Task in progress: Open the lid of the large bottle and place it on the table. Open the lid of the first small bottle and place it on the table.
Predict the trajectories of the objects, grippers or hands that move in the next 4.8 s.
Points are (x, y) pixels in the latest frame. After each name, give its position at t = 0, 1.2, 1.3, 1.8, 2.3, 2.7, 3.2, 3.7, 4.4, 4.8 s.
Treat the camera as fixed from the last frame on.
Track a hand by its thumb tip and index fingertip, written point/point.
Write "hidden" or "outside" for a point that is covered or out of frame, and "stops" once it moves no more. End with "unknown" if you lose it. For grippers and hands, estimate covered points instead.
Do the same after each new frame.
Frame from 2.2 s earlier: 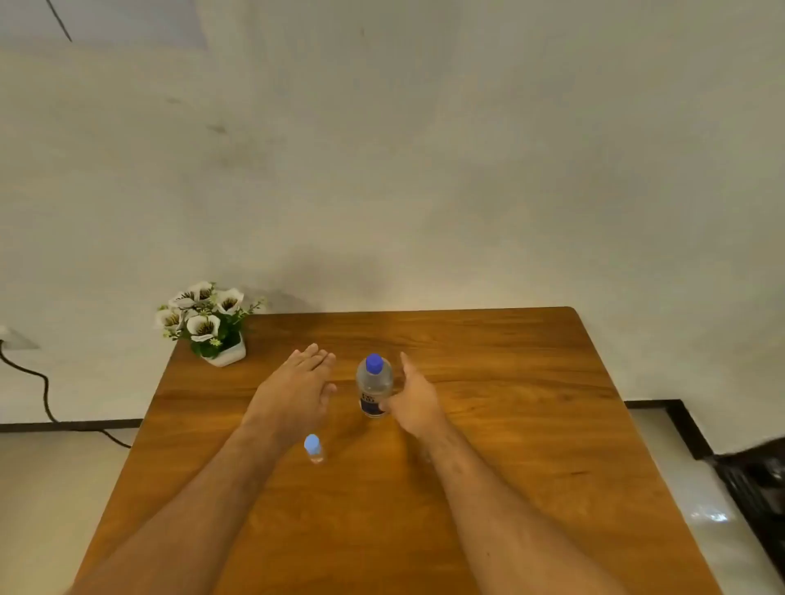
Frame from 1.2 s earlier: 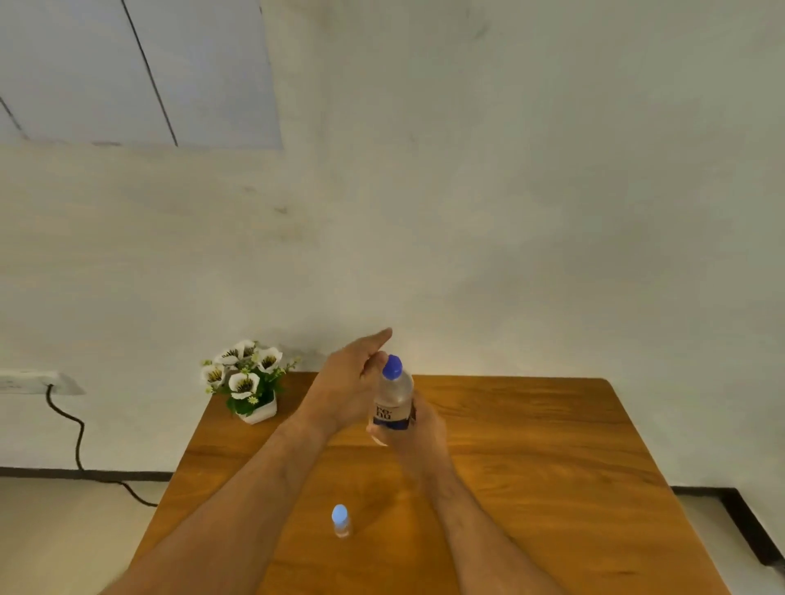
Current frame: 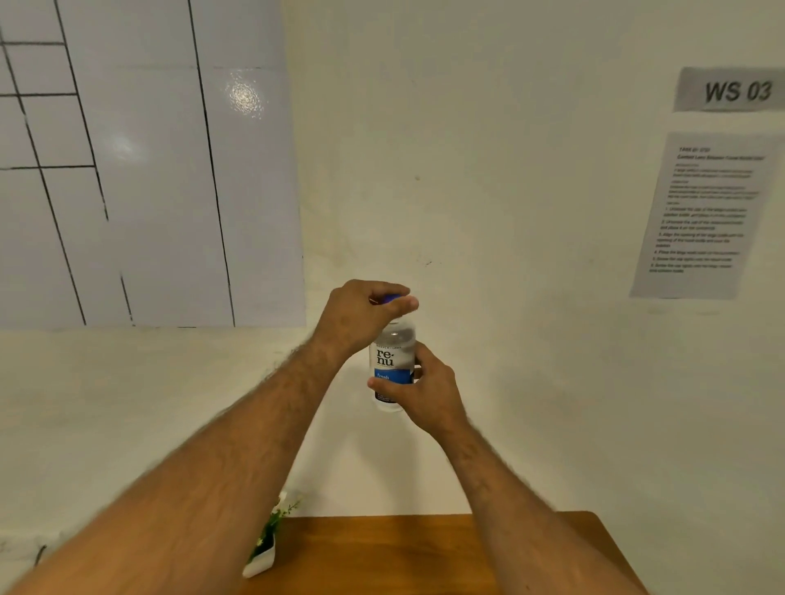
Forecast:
large clear bottle with blue and white label: (392, 362) (398, 394) (397, 409) (391, 485) (389, 561) (392, 583) (395, 591) stops
dark blue bottle cap: (391, 301) (362, 341) (356, 357) (352, 456) (347, 560) outside outside stops
small clear bottle: outside outside outside outside outside outside outside outside (333, 524) (345, 417)
light blue small bottle cap: outside outside outside outside outside outside outside outside (331, 493) (349, 395)
left hand: (410, 297)/(407, 287) (373, 346)/(365, 329) (364, 359)/(357, 339) (361, 465)/(352, 444) (353, 574)/(348, 546) outside outside outside (337, 496)/(339, 485) (345, 384)/(353, 379)
right hand: (372, 377)/(398, 346) (379, 413)/(407, 381) (377, 429)/(405, 395) (372, 509)/(398, 474) (369, 592)/(401, 547) outside/(409, 574) outside/(418, 581) outside (323, 543)/(327, 524) (334, 440)/(335, 424)

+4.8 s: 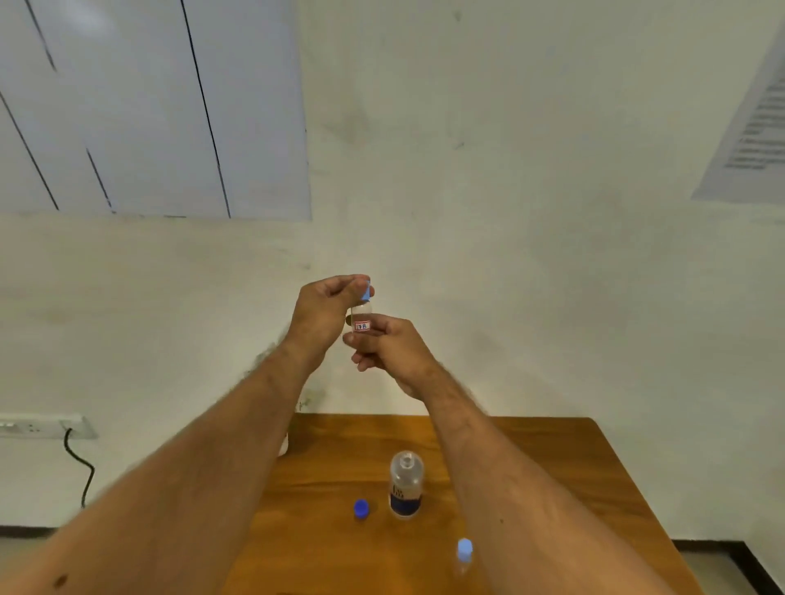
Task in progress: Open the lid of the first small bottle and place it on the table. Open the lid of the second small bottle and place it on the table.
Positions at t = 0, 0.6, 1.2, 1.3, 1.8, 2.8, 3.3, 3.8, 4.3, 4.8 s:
small clear bottle: (361, 318) (380, 260) (392, 242) (390, 239) (392, 255) (359, 438) (344, 533) (341, 558) stops
light blue small bottle cap: (365, 294) (383, 220) (395, 198) (394, 191) (351, 221) (310, 427) (305, 521) (313, 563) stops
left hand: (361, 283)/(369, 278) (404, 220)/(398, 202) (410, 205)/(409, 189) (408, 197)/(406, 181) (363, 228)/(356, 202) (321, 435)/(315, 415) (312, 530)/(312, 511) (323, 573)/(321, 551) (318, 539)/(313, 491) (399, 515)/(401, 480)
right hand: (349, 341)/(349, 326) (373, 282)/(369, 270) (383, 267)/(382, 256) (383, 267)/(384, 255) (380, 275)/(388, 256) (346, 448)/(358, 432) (337, 542)/(340, 519) (337, 572)/(342, 540) (366, 552)/(362, 516) (472, 502)/(453, 484)

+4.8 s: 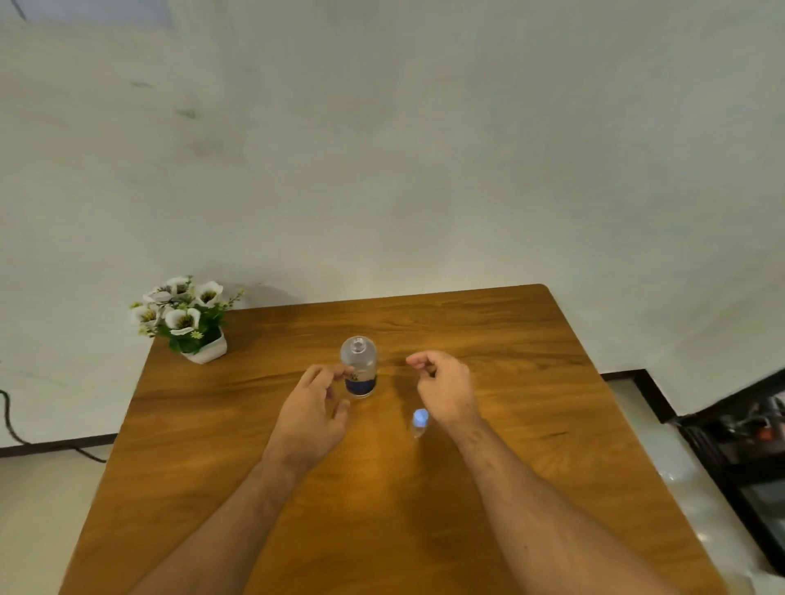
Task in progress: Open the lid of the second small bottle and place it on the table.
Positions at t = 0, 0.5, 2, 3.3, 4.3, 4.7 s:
small clear bottle: (418, 431) (421, 428) (384, 165) (387, 151) (415, 284) (425, 351)
light blue small bottle cap: (421, 417) (419, 415) (389, 112) (382, 26) (365, 282) (377, 369)
left hand: (350, 400)/(351, 366) (423, 425)/(420, 373) (398, 127)/(398, 117) (393, 47)/(390, 11) (372, 284)/(379, 273) (386, 378)/(385, 359)
right hand: (427, 377)/(407, 362) (419, 441)/(416, 408) (375, 198)/(369, 184) (377, 191)/(375, 169) (409, 302)/(413, 274) (412, 369)/(417, 350)

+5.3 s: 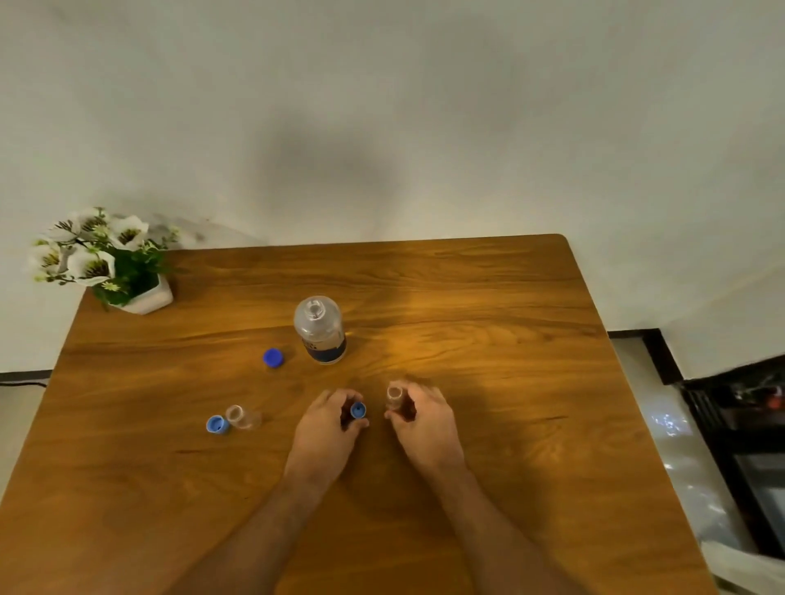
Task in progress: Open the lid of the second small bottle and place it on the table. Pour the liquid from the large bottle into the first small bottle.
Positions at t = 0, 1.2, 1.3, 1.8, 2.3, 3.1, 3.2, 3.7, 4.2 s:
large clear bottle with blue and white label: (321, 330) (321, 330) (321, 330) (322, 330) (328, 328) (306, 209) (297, 179) (284, 183) (318, 227)
small clear bottle: (240, 418) (240, 418) (240, 418) (240, 418) (247, 412) (153, 156) (113, 110) (27, 118) (86, 215)
left hand: (365, 416)/(362, 393) (315, 412)/(323, 372) (288, 400)/(300, 363) (246, 436)/(225, 383) (262, 417)/(255, 378) (159, 143)/(189, 134) (116, 83)/(158, 91) (82, 92)/(136, 120) (153, 206)/(172, 209)
right hand: (388, 412)/(392, 382) (405, 346)/(396, 320) (367, 334)/(366, 303) (286, 349)/(337, 289) (288, 347)/(335, 299) (241, 219)/(294, 131) (222, 193)/(267, 78) (176, 240)/(135, 23) (214, 293)/(182, 154)

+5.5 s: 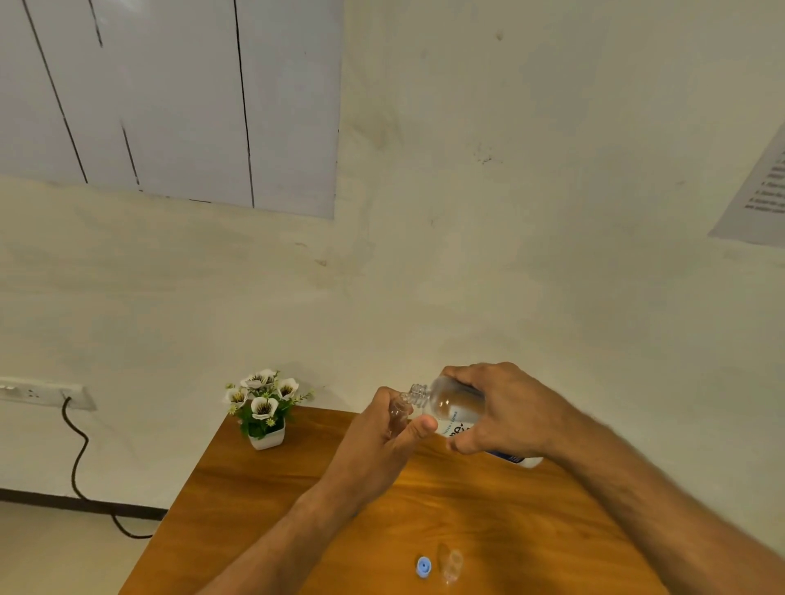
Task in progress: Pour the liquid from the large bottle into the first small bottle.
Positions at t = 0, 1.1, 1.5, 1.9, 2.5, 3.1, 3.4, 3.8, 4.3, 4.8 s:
large clear bottle with blue and white label: (470, 420) (470, 427) (473, 430) (472, 433) (470, 438) (464, 446) (454, 454) (425, 445) (409, 471) (394, 497)
small clear bottle: (400, 412) (398, 422) (401, 424) (402, 427) (401, 434) (399, 438) (396, 439) (374, 433) (348, 480) (319, 539)
left hand: (435, 417)/(411, 419) (438, 427)/(412, 427) (441, 429)/(413, 430) (440, 434)/(415, 434) (439, 442)/(411, 442) (435, 447)/(413, 445) (427, 447)/(414, 442) (389, 440)/(389, 436) (360, 497)/(360, 470) (327, 552)/(332, 521)
right hand: (444, 444)/(437, 388) (444, 453)/(436, 391) (449, 457)/(439, 398) (448, 461)/(438, 400) (448, 469)/(438, 410) (443, 474)/(434, 401) (427, 481)/(430, 403) (401, 449)/(425, 409) (387, 481)/(414, 438) (374, 513)/(399, 467)

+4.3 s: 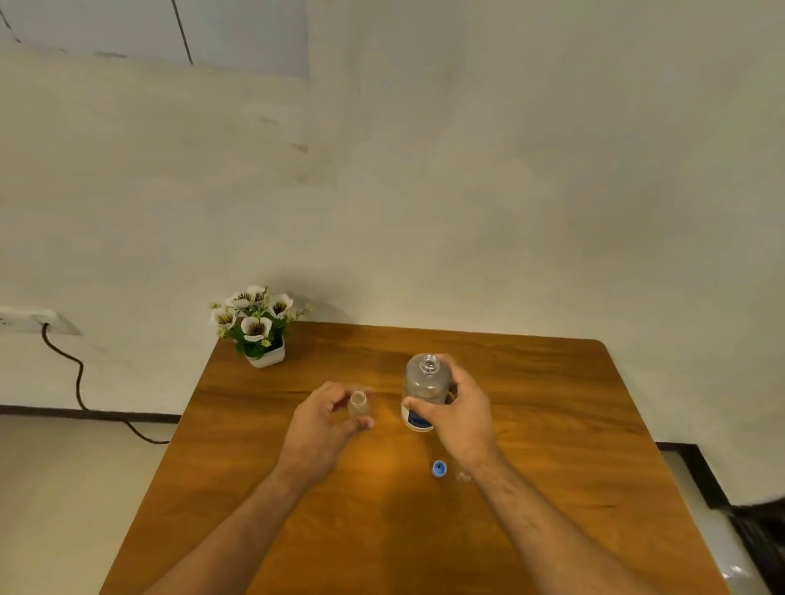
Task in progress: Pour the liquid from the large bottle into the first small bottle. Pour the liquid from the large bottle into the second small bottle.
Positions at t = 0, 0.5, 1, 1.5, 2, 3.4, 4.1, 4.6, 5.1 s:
large clear bottle with blue and white label: (424, 391) (408, 415) (408, 417) (418, 412) (506, 409) (532, 390) (483, 379) (475, 383) (478, 390)
small clear bottle: (358, 405) (333, 455) (333, 460) (336, 461) (336, 461) (336, 461) hidden hidden hidden
small clear bottle: (465, 475) (465, 475) (465, 475) (465, 475) (465, 475) (478, 384) (413, 370) (404, 376) (401, 388)
left hand: (373, 421)/(370, 393) (342, 465)/(344, 437) (344, 474)/(342, 437) (345, 478)/(338, 413) (430, 467)/(421, 433) (516, 394)/(491, 384) (468, 380)/(428, 367) (457, 387)/(418, 375) (456, 400)/(419, 386)
right hand: (401, 403)/(429, 356) (387, 431)/(412, 385) (388, 434)/(412, 388) (397, 428)/(423, 379) (481, 419)/(508, 373) (504, 404)/(531, 343) (455, 413)/(449, 328) (449, 419)/(441, 345) (454, 422)/(442, 327)

